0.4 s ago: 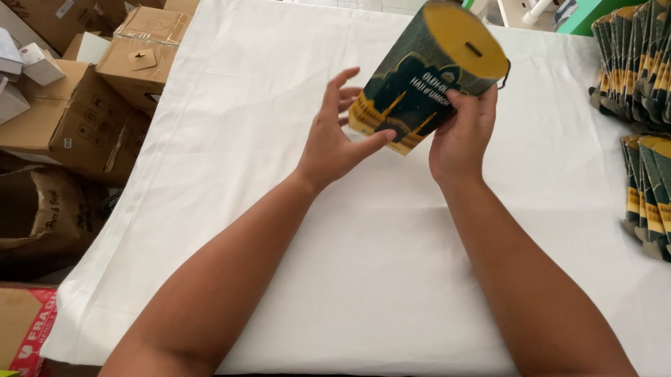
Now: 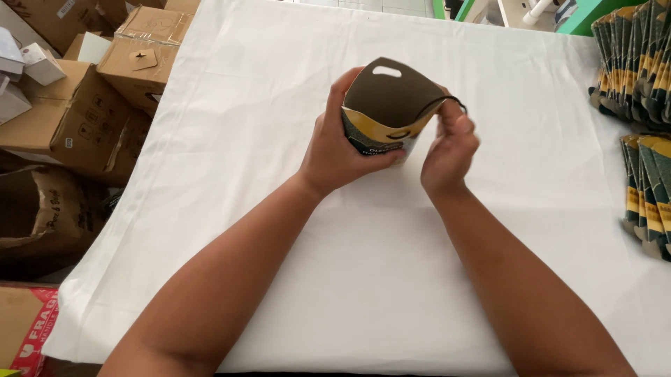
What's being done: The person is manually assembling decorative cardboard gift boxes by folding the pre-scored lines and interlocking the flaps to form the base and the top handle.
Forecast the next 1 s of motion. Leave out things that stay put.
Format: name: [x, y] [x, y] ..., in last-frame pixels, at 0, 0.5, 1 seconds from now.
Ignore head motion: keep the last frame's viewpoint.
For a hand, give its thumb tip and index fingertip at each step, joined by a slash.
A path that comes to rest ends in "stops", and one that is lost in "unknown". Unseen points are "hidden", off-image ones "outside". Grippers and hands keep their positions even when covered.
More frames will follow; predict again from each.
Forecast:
right hand: [461, 117]/[422, 86] [434, 91]/[400, 102] [446, 103]/[419, 95]

